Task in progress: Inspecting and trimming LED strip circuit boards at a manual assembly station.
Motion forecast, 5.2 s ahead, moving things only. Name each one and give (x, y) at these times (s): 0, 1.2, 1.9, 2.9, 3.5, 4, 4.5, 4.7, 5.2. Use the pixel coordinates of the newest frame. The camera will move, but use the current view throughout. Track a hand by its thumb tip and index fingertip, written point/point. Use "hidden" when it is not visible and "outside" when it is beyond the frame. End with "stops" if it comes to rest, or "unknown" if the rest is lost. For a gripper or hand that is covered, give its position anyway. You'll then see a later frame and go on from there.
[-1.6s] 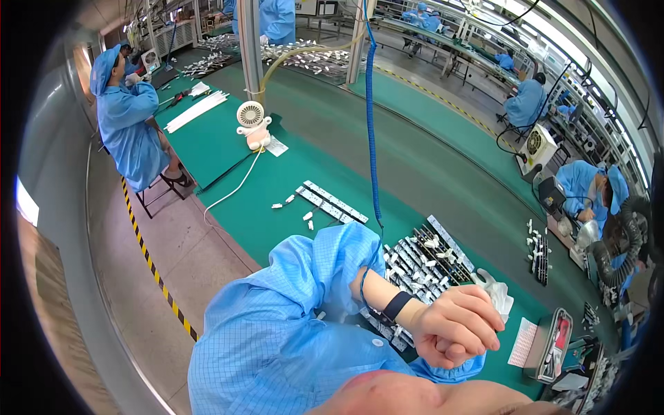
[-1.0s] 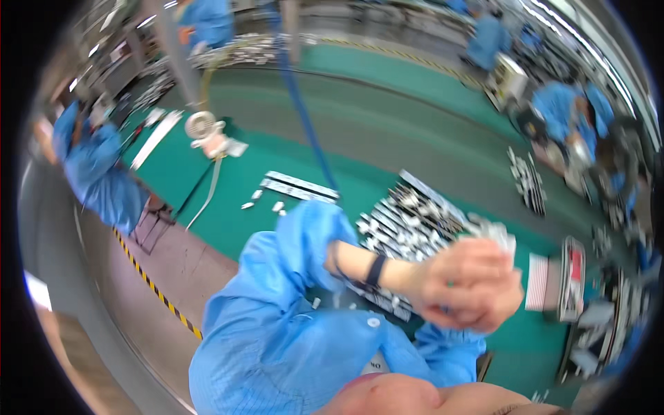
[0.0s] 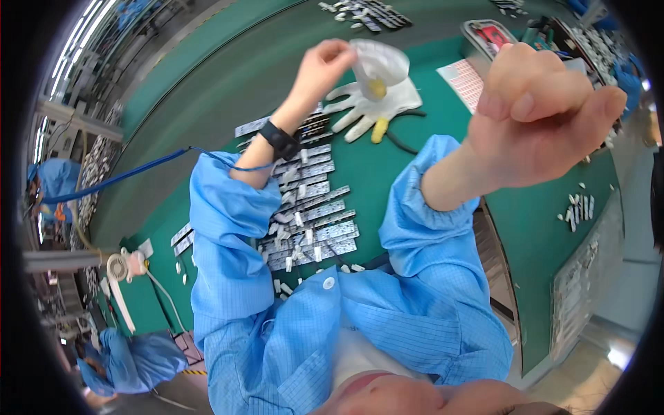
white glove with yellow thumb: (379, 66) (259, 101) (212, 127) (176, 125) (207, 84) (212, 93) (221, 97) (226, 102) (250, 78)
left hand: (353, 58)/(353, 57) (224, 93)/(231, 86) (187, 129)/(168, 123) (156, 122)/(168, 116) (225, 134)/(221, 134) (251, 150)/(238, 167) (283, 156)/(271, 160) (282, 152)/(269, 156) (275, 137)/(273, 131)
right hand: (618, 141)/(535, 129) (306, 95)/(284, 52) (200, 102)/(206, 102) (189, 113)/(180, 109) (201, 113)/(195, 83) (184, 108)/(173, 53) (188, 105)/(178, 100) (189, 98)/(181, 82) (244, 12)/(186, 27)

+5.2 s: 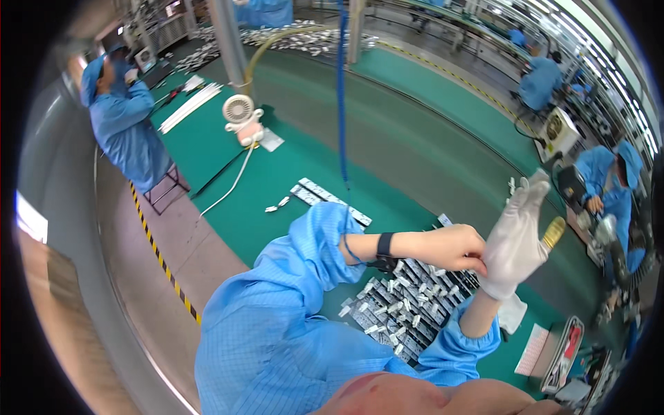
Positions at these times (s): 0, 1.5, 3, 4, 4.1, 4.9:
white glove with yellow thumb: (517, 239) (506, 234) (498, 239) hidden hidden hidden
white glove with yellow thumb: (511, 313) (511, 313) (511, 313) (511, 313) (505, 309) (489, 233)
left hand: (481, 276)/(479, 267) (481, 250)/(468, 247) (475, 225)/(461, 230) (468, 279)/(457, 273) (469, 280)/(458, 273) (477, 194)/(478, 189)
right hand: (565, 226)/(549, 176) (503, 204)/(519, 172) (476, 205)/(496, 172) (520, 319)/(518, 308) (518, 318)/(516, 311) (491, 225)/(497, 222)

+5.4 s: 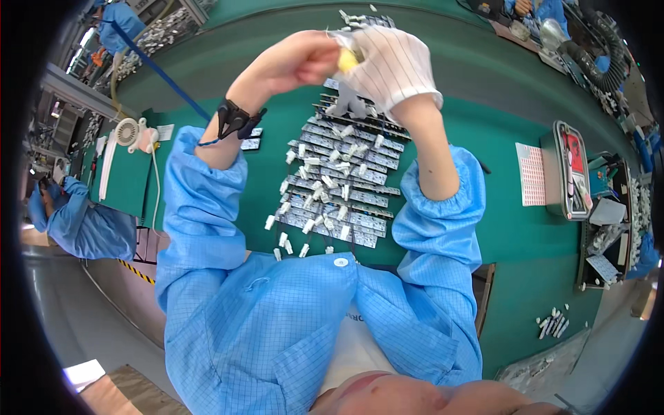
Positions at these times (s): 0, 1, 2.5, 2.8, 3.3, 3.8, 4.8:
white glove with yellow thumb: (350, 88) (343, 27) (302, 50) (299, 51) (290, 56) (285, 72) (271, 95)
left hand: (336, 53)/(346, 60) (361, 12)/outside (331, 31)/(337, 6) (330, 31)/outside (328, 37)/outside (329, 59)/(334, 21) (309, 51)/(349, 31)
right hand: (345, 54)/(358, 50) (316, 87)/(317, 66) (338, 74)/(336, 58) (345, 56)/(341, 38) (346, 82)/(341, 66) (330, 85)/(331, 73) (329, 76)/(333, 69)

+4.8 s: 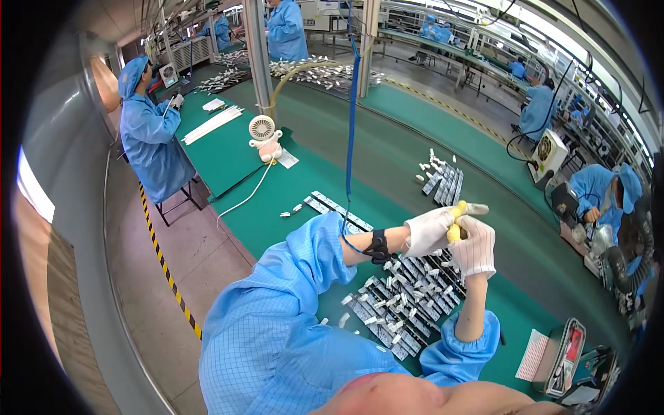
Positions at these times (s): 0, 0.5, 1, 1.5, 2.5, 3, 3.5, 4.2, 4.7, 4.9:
white glove with yellow thumb: (436, 228) (440, 223) (437, 226) (433, 231) (425, 230) (416, 205) (415, 202) hidden hidden hidden
left hand: (466, 215)/(485, 209) (475, 212)/(479, 185) (462, 223)/(482, 206) (461, 225)/(478, 214) (451, 221)/(466, 209) (444, 213)/(459, 191) (419, 178)/(461, 168) (353, 233)/(367, 206) (392, 247)/(410, 221) (410, 273)/(424, 250)
right hand: (453, 230)/(458, 227) (452, 237)/(458, 237) (459, 229)/(462, 224) (457, 229)/(462, 228) (447, 229)/(453, 230) (443, 229)/(450, 218) (388, 252)/(388, 256) (462, 255)/(466, 239) (428, 269)/(435, 249) (431, 272)/(441, 254)

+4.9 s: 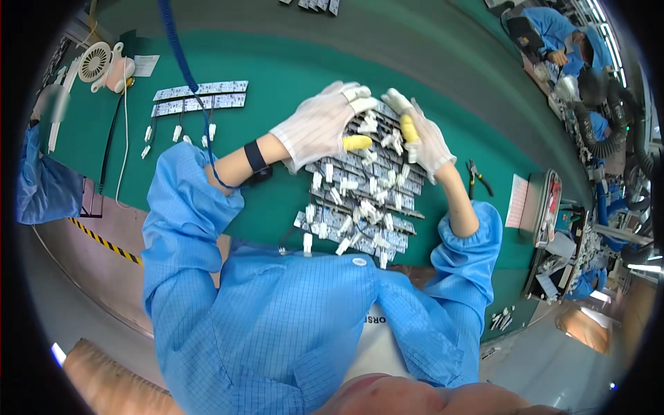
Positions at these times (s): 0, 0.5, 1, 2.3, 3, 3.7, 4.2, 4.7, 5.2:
bunch of LED strip boards: (316, 5) outside outside (401, 95) stops
LED strip board with white connectors: hidden hidden hidden (402, 77) (440, 89) (382, 125) (400, 130) (401, 136) (400, 138)
left hand: (367, 139)/(376, 101) (364, 147)/(371, 107) (363, 151)/(381, 111) (354, 123)/(364, 91) (242, 114)/(271, 90) (315, 119)/(339, 100) (339, 136)/(335, 82) (341, 158)/(341, 99) (338, 158)/(340, 104)
right hand: (394, 127)/(397, 96) (282, 2)/outside (378, 3)/outside (441, 103)/(446, 88) (487, 131)/(485, 115) (450, 160)/(459, 115) (476, 147)/(461, 132) (479, 157)/(470, 136) (486, 160)/(474, 139)

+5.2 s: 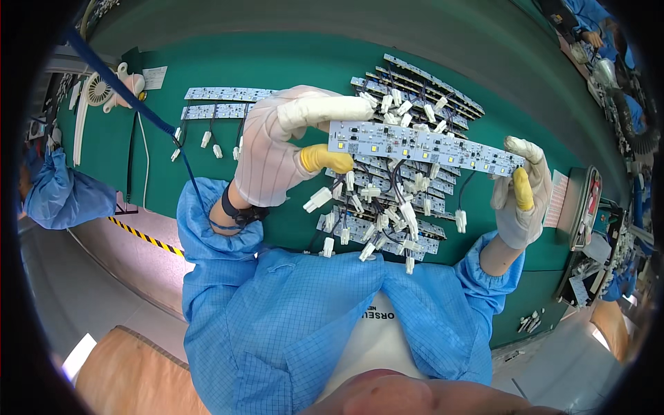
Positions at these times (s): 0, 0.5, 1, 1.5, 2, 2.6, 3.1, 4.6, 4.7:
LED strip board with white connectors: (426, 146) (426, 146) (424, 148) (419, 145) (417, 149) (414, 137) (423, 145) (419, 127) (418, 131)
left hand: (352, 178)/(354, 111) (354, 183)/(356, 113) (344, 182)/(350, 111) (340, 172)/(344, 99) (334, 165)/(335, 90) (329, 107)/(331, 68) (350, 183)/(357, 105) (329, 104)/(336, 66) (325, 95)/(337, 64)
right hand: (524, 169)/(512, 141) (523, 168)/(510, 139) (528, 175)/(512, 145) (523, 179)/(513, 146) (512, 182)/(505, 151) (519, 196)/(505, 146) (515, 166)/(509, 138) (508, 178)/(503, 140) (510, 196)/(495, 144)

